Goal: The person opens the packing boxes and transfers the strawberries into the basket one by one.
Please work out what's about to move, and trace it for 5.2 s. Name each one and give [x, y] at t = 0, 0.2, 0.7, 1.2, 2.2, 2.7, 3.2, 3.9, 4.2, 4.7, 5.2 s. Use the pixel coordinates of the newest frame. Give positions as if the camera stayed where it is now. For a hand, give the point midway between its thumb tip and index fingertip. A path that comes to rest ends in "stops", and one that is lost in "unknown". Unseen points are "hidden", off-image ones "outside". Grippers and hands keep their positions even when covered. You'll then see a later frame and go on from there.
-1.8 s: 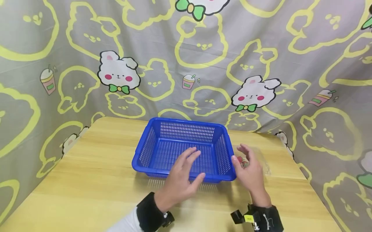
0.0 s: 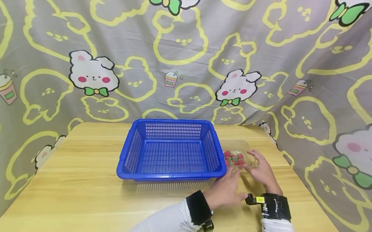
left hand: [246, 182] [243, 181] [244, 182] [241, 180] [240, 179] [242, 181] [241, 182] [242, 184] [243, 183] [239, 179] [240, 183]
right hand: [248, 159] [247, 159] [245, 160] [247, 159] [249, 159] [251, 156] [258, 151] [260, 141] [260, 130] [262, 128] [250, 127]

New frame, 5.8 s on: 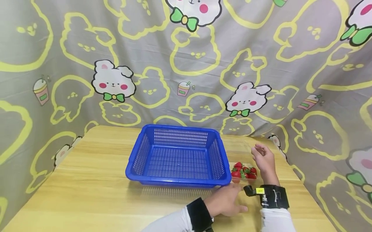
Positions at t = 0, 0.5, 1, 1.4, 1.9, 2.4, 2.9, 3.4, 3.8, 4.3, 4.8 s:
left hand: [248, 201] [235, 208] [211, 191] [161, 150] [133, 149] [134, 154] [137, 157] stops
right hand: [257, 146] [256, 155] [249, 159] [248, 159] [245, 159] [242, 161] [240, 163] stops

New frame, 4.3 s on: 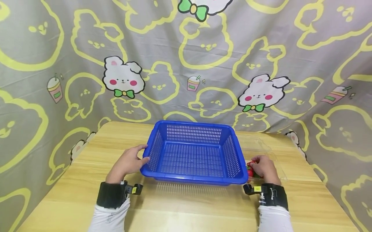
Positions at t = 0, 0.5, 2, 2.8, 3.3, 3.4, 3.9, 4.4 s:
red strawberry: [254, 162] [255, 162] [254, 158] [254, 156] [253, 154] stops
right hand: [254, 164] [255, 163] [256, 158] [256, 154] [255, 153] stops

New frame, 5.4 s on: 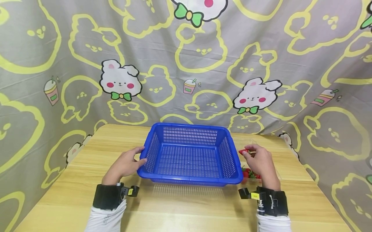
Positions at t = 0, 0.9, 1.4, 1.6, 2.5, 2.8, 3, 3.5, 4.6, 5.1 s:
red strawberry: [243, 152] [239, 151] [234, 152] [234, 152] [226, 155] [225, 156] [224, 157] [223, 159] [222, 169] [200, 166]
right hand: [246, 150] [241, 150] [237, 150] [236, 150] [228, 155] [227, 156] [226, 156] [225, 160] [223, 163] [230, 154]

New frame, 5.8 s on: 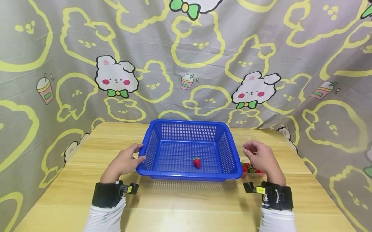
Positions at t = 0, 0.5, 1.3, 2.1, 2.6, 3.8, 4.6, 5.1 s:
right hand: [245, 149] [243, 162] [242, 168] [239, 169] [238, 169] [241, 165] [241, 162] [241, 161]

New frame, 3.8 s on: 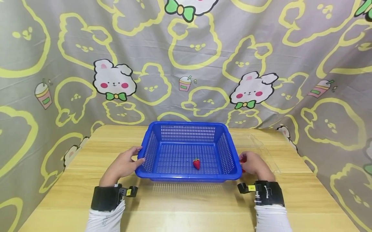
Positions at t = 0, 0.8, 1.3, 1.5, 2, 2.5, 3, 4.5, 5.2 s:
red strawberry: [244, 159] [244, 157] [245, 156] [245, 156] [246, 154] [247, 154] stops
right hand: [241, 165] [240, 162] [240, 161] [240, 160] [241, 157] [241, 156] [242, 154] [243, 152] [243, 151]

